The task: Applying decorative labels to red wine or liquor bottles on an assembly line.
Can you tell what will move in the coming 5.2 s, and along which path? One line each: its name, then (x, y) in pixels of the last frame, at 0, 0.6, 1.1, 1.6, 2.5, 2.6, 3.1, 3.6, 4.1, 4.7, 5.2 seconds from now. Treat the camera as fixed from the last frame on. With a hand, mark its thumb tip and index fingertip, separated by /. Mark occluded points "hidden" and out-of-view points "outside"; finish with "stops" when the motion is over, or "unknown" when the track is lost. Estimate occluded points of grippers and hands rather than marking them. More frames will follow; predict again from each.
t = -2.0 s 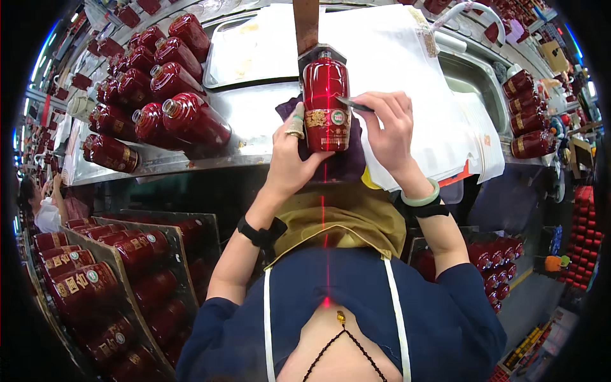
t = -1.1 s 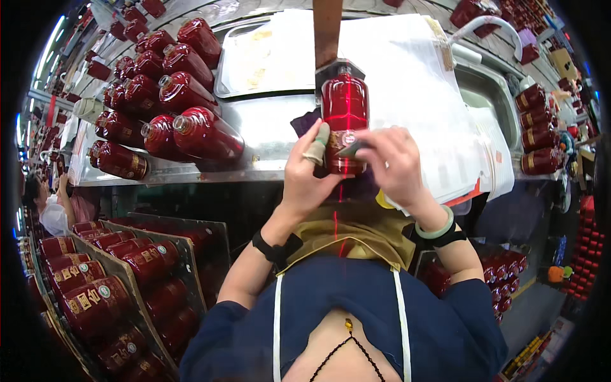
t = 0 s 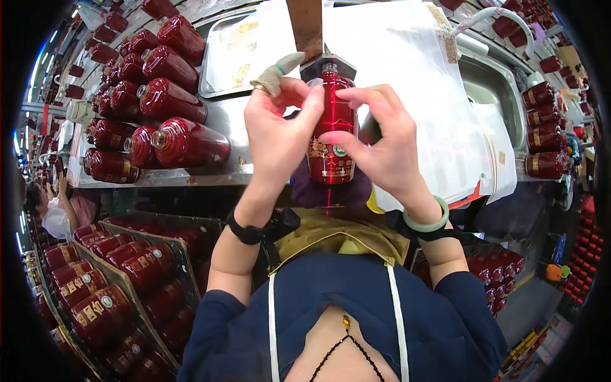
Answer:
dark green scraper card: hidden (378, 114) (376, 89) (372, 94) (372, 95) (372, 94) (373, 96) (373, 95) (350, 72) (369, 78) (375, 125)
long gold character label: (314, 87) (336, 119) (334, 111) stops
left hand: (320, 92)/(302, 62) (327, 117)/(317, 95) (342, 130)/(316, 96) (340, 132)/(317, 98) (336, 116)/(317, 88) (337, 115)/(317, 88) (336, 115)/(316, 90) (337, 114)/(318, 90) (337, 115)/(316, 92) (323, 116)/(313, 96) (332, 129)/(308, 96)
right hand: (333, 132)/(349, 101) (353, 114)/(351, 109) (345, 88)/(348, 79) (337, 92)/(341, 82) (338, 94)/(342, 84) (338, 94)/(342, 84) (339, 95)/(343, 84) (339, 94)/(342, 85) (368, 61)/(361, 47) (367, 63)/(355, 52) (341, 129)/(356, 94)

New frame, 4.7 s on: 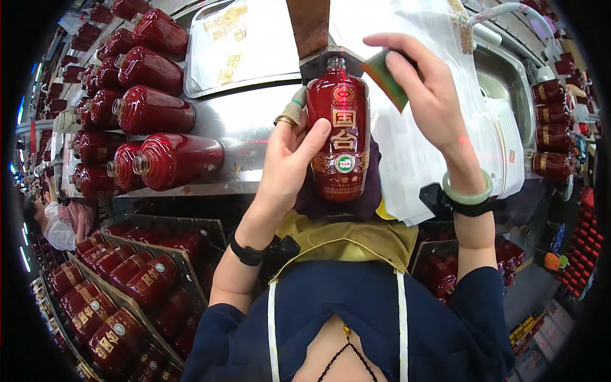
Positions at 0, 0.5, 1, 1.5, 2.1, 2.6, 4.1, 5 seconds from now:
dark green scraper card: (387, 78) (388, 130) (386, 130) (383, 128) (385, 103) (385, 79) (330, 67) (477, 138)
left hand: (331, 123)/(316, 93) (341, 138)/(311, 93) (345, 138)/(319, 90) (346, 136)/(317, 89) (287, 125)/(280, 91) (288, 115)/(284, 84) (239, 99)/(282, 78) (344, 200)/(292, 124)
right hand: (385, 60)/(370, 46) (351, 136)/(365, 91) (346, 138)/(364, 92) (349, 140)/(363, 92) (353, 164)/(338, 155) (391, 87)/(389, 69) (346, 79)/(335, 64) (472, 121)/(471, 116)

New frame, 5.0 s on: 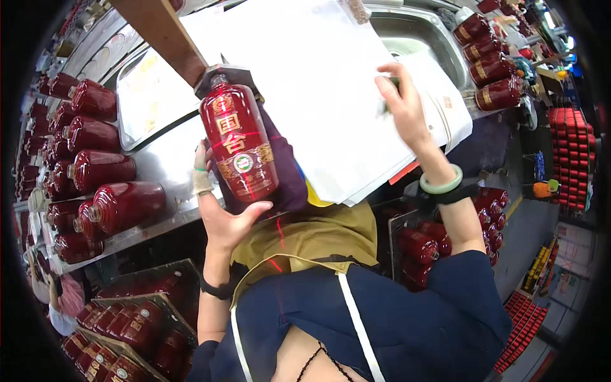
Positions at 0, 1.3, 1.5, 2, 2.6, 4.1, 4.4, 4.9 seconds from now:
dark green scraper card: (390, 94) (333, 168) (320, 186) (310, 182) (315, 178) (311, 176) (315, 175) (325, 167)
long gold character label: (228, 123) hidden hidden hidden hidden hidden hidden (256, 114)
thin gold trim strip: hidden (362, 96) (268, 192) (264, 189) (267, 187) (268, 186) (268, 185) (275, 182)
left hand: (271, 199)/(201, 145) (266, 187)/(221, 150) (267, 195)/(218, 154) (253, 189)/(222, 158) (253, 189)/(219, 159) (257, 192)/(250, 186) (251, 188)/(247, 186) (255, 191)/(245, 184)
right hand: (376, 79)/(377, 76) (377, 94)/(376, 94) (282, 187)/(284, 183) (274, 187)/(283, 184) (280, 181)/(289, 179) (277, 180)/(290, 177) (283, 180)/(293, 175) (295, 175)/(306, 174)

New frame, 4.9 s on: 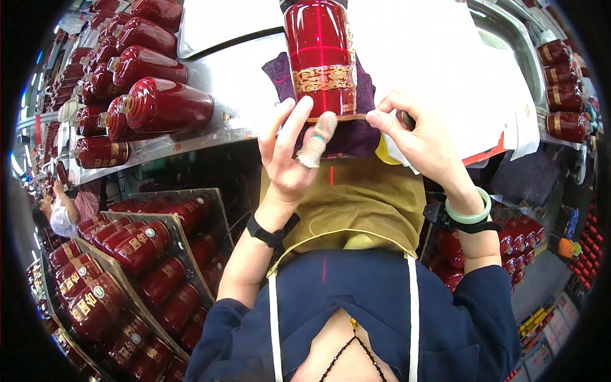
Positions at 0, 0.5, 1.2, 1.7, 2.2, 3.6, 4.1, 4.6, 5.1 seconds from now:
dark green scraper card: (406, 119) (405, 121) (405, 120) (406, 118) (402, 119) (393, 117) (391, 117) (392, 115) (379, 112)
long gold character label: (349, 36) (332, 31) (325, 32) (305, 35) (289, 38) hidden hidden hidden hidden
thin gold trim strip: (347, 117) (338, 120) (344, 118) (346, 118) (342, 118) (338, 118) (335, 119) (343, 118) (325, 121)
left hand: (321, 123)/(316, 107) (308, 122)/(304, 114) (322, 118)/(322, 112) (324, 122)/(321, 109) (316, 123)/(316, 111) (318, 121)/(325, 110) (316, 121)/(316, 107) (325, 119)/(332, 110) (315, 119)/(307, 103)
right hand: (371, 117)/(382, 122) (367, 119)/(380, 124) (368, 115)/(379, 121) (369, 115)/(381, 121) (368, 116)/(379, 121) (358, 116)/(368, 117) (354, 114)/(364, 115) (357, 111)/(368, 112) (338, 115)/(358, 107)

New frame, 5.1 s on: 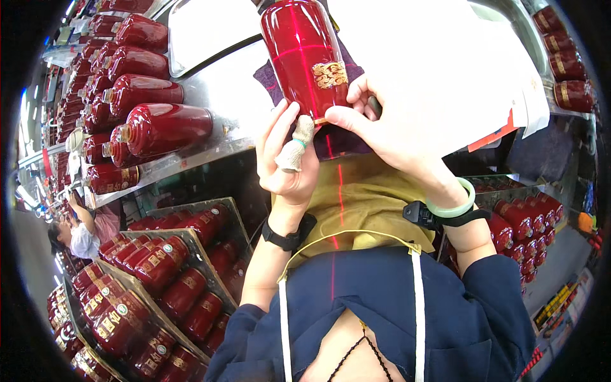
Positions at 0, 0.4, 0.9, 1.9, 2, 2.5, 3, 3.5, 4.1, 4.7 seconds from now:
dark green scraper card: (375, 105) (377, 102) (379, 101) (380, 103) (383, 102) (345, 132) (350, 132) (359, 129) (366, 122) (386, 108)
thin gold trim strip: (321, 121) (325, 119) (326, 118) (333, 118) (338, 115) (332, 117) (325, 119) (321, 119) (325, 117) (323, 123)
left hand: (311, 120)/(298, 107) (310, 121)/(297, 107) (311, 122)/(297, 107) (314, 126)/(307, 112) (322, 126)/(317, 110) (322, 118)/(313, 80) (320, 115)/(314, 86) (309, 119)/(297, 88) (314, 118)/(279, 86) (291, 102)/(251, 66)
right hand: (333, 114)/(353, 103) (336, 108)/(350, 104) (337, 110)/(349, 102) (344, 104)/(351, 105) (350, 98)/(352, 104) (352, 110)/(350, 98) (353, 111)/(352, 102) (358, 107)/(357, 99) (370, 103)/(368, 93) (391, 89)/(388, 81)

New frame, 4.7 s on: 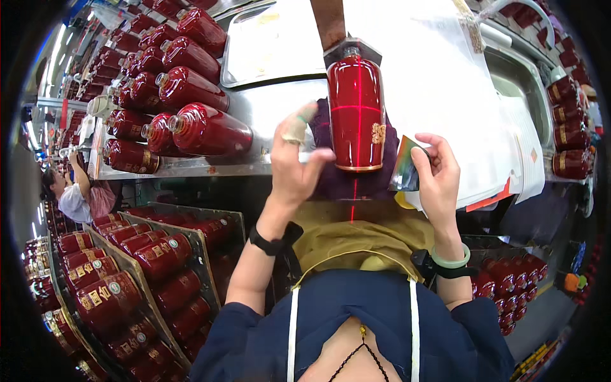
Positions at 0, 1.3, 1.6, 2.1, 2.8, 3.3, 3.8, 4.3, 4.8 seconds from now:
dark green scraper card: (407, 165) (464, 151) (460, 147) (453, 138) (438, 122) (404, 123) (407, 118) (403, 114) (403, 114)
small square gold label: hidden (540, 150) (534, 157) (540, 155) (389, 103) (359, 98) (357, 96) stops
left hand: (334, 144)/(308, 104) (256, 73)/(261, 60) (259, 69)/(263, 55) (263, 82)/(275, 66) (374, 177)/(329, 102) (356, 105)/(341, 79) (348, 91)/(337, 75) (353, 99)/(335, 75) (349, 95)/(342, 81)
right hand: (414, 151)/(412, 143) (478, 128)/(466, 121) (533, 147)/(537, 152) (538, 151)/(540, 158) (405, 111)/(408, 114) (378, 109)/(383, 105) (374, 104)/(386, 99) (371, 102)/(383, 101) (368, 100)/(384, 102)

